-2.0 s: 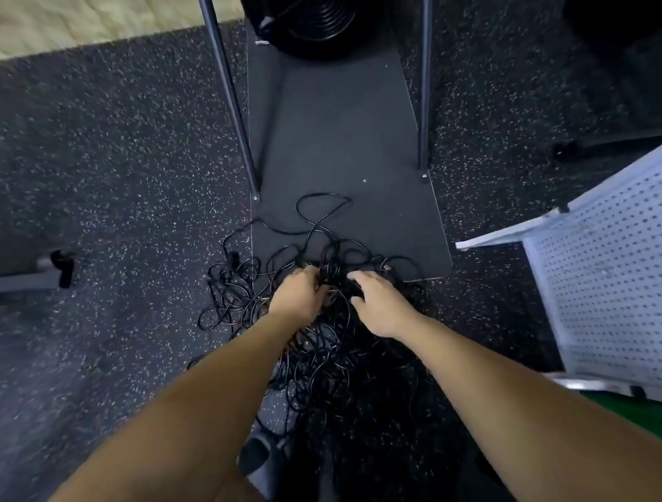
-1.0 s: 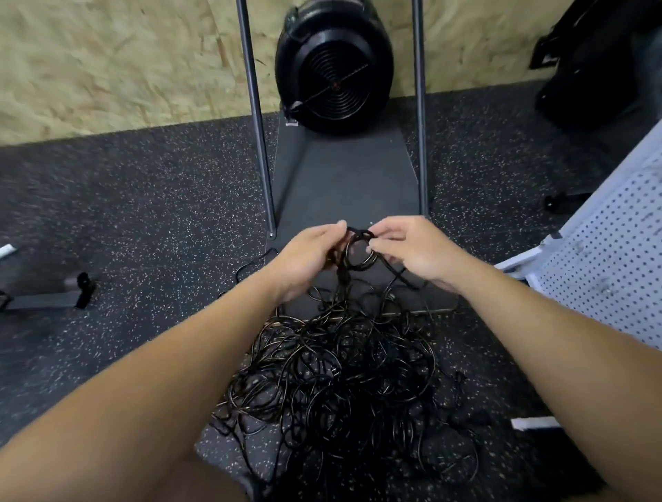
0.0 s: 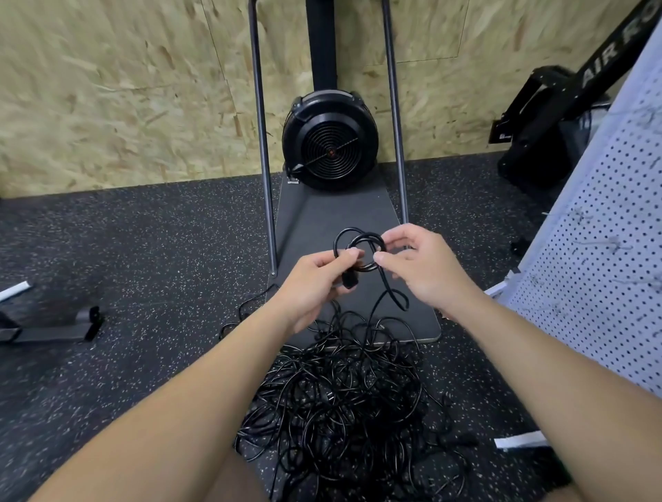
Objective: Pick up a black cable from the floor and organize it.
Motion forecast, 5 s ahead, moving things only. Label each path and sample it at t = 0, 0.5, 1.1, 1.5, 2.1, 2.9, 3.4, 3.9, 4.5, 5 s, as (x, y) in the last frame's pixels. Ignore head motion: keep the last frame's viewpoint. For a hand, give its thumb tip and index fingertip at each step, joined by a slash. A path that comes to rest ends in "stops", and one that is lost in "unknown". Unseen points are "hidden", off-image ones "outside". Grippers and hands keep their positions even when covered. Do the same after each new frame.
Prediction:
black power cable: (361, 252) (365, 256) (362, 260) (362, 252) (366, 259) (364, 258) (373, 237) (379, 239) (341, 246) (349, 271)
left hand: (355, 252)/(364, 257) (355, 254)/(366, 264) (346, 258)/(352, 255) (350, 253)/(355, 254) (367, 261)/(358, 255) (346, 260)/(352, 264) (343, 275)/(339, 286) (335, 266)/(336, 279) (330, 229)/(339, 228) (336, 240)/(357, 250)
right hand: (378, 255)/(381, 244) (386, 242)/(389, 260) (382, 258)/(377, 260) (414, 252)/(408, 264) (397, 253)/(388, 249) (384, 265)/(376, 235) (409, 235)/(399, 244) (433, 230)/(426, 237) (380, 274)/(386, 294) (348, 286)/(361, 300)

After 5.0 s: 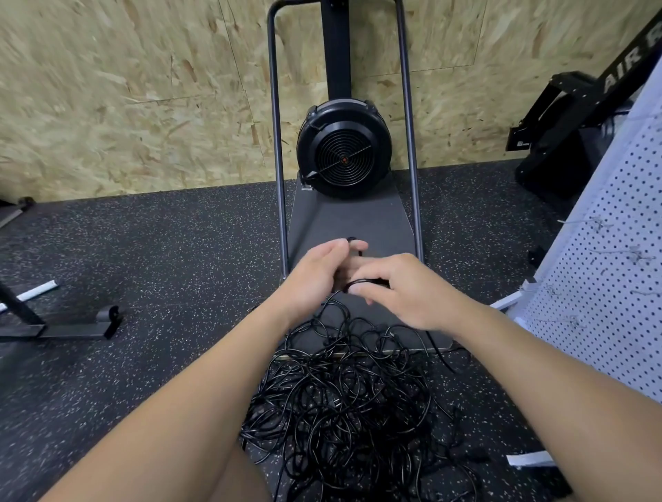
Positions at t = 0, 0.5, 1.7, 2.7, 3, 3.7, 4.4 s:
black power cable: (354, 275) (367, 265) (379, 272) (346, 269) (368, 278) (343, 252) (352, 281)
left hand: (342, 244)/(364, 254) (361, 241)/(363, 262) (375, 267)/(362, 291) (351, 252)/(338, 271) (376, 259)/(375, 287) (330, 231)/(335, 247) (363, 250)/(360, 279)
right hand: (352, 290)/(365, 305) (384, 267)/(382, 255) (394, 272)/(395, 268) (358, 292)/(353, 274) (381, 258)/(394, 250) (387, 294)/(391, 296) (359, 284)/(372, 288)

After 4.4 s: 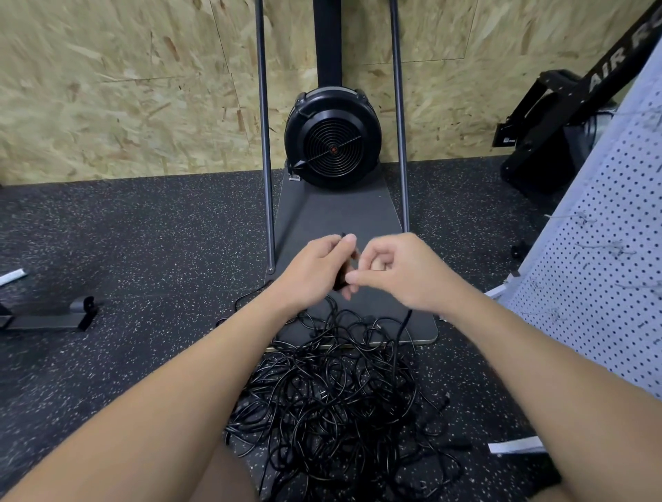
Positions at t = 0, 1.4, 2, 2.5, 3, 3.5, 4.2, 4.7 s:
black power cable: (342, 271) (321, 245) (354, 273) (332, 254) (315, 242) (347, 259) (351, 256) (330, 247)
left hand: (354, 240)/(350, 269) (325, 226)/(335, 234) (367, 259)/(357, 273) (334, 231)/(332, 242) (323, 222)/(332, 232) (362, 250)/(352, 274) (351, 231)/(351, 248) (330, 219)/(324, 242)
right hand: (350, 275)/(363, 278) (350, 272)/(353, 289) (380, 248)/(371, 238) (376, 322)/(384, 303) (364, 277)/(365, 291) (365, 283)/(371, 269) (389, 280)/(393, 267) (369, 286)/(378, 290)

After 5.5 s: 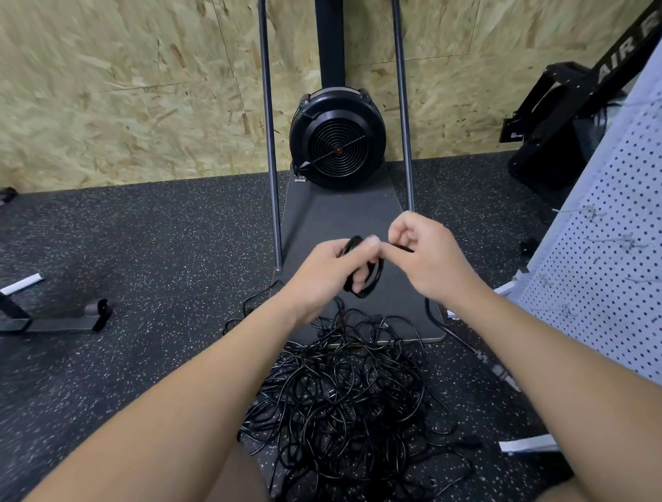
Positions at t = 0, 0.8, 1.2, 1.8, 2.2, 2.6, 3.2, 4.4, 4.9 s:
black power cable: (362, 266) (336, 260) (351, 257) (378, 267) (373, 277) (364, 277) (345, 265) (369, 284) (358, 269)
left hand: (375, 241)/(368, 272) (347, 239)/(343, 253) (357, 252)/(361, 256) (382, 268)/(382, 259) (375, 276)/(382, 270) (353, 226)/(349, 260) (324, 218)/(318, 251) (365, 234)/(352, 256) (339, 221)/(331, 257)
right hand: (373, 247)/(393, 245) (362, 287)/(381, 298) (373, 287)/(378, 295) (385, 248)/(383, 253) (376, 258)/(380, 267) (358, 264)/(363, 262) (370, 299)/(370, 318) (380, 273)/(379, 282) (341, 288)/(349, 285)

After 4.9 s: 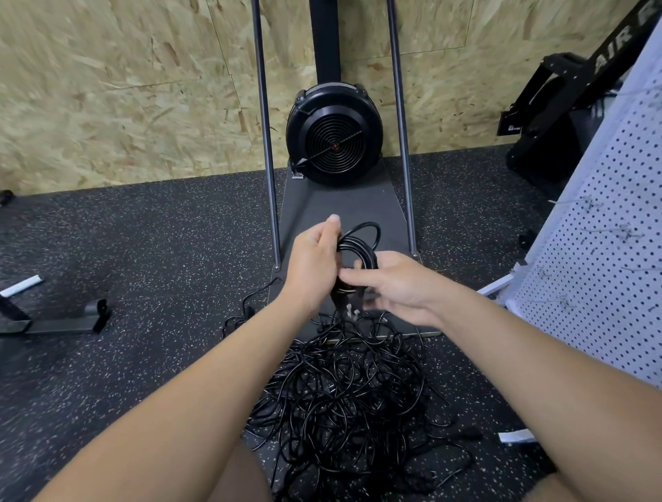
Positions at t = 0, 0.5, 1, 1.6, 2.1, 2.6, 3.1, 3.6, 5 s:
black power cable: (355, 264) (329, 245) (331, 246) (347, 248) (362, 256) (356, 256) (355, 255) (355, 249) (362, 262)
left hand: (335, 216)/(328, 253) (298, 202)/(309, 227) (315, 198)/(310, 227) (328, 216)/(336, 239) (355, 252)/(351, 242) (352, 252)/(349, 261) (340, 261)/(350, 260) (336, 254)/(348, 253) (348, 261)/(365, 264)
right hand: (338, 282)/(346, 279) (357, 278)/(354, 296) (364, 269)/(383, 282) (373, 257)/(358, 260) (374, 258)/(374, 261) (386, 241)/(376, 263) (398, 240)/(413, 255) (401, 237)/(399, 255) (387, 238)/(370, 251)

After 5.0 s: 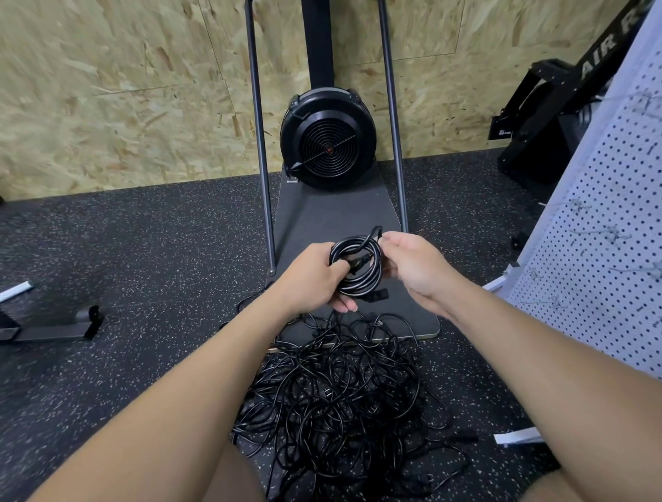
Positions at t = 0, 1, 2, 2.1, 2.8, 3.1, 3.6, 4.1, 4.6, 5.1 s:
black power cable: (356, 265) (362, 261) (354, 259) (345, 259) (328, 256) (356, 275) (359, 263) (358, 269) (362, 261) (359, 261)
left hand: (342, 264)/(358, 267) (363, 261)/(366, 267) (349, 243)/(357, 265) (342, 240)/(347, 266) (327, 234)/(320, 245) (361, 259)/(360, 262) (359, 243)/(356, 252) (363, 253)/(357, 247) (362, 244)/(360, 239) (358, 242)/(353, 245)
right hand: (380, 241)/(363, 254) (375, 266)/(363, 251) (362, 260)/(363, 258) (360, 257)/(363, 262) (373, 275)/(369, 271) (367, 267)/(359, 253) (351, 264)/(355, 244) (354, 271)/(358, 272) (359, 262)/(349, 259) (361, 261)/(363, 254)

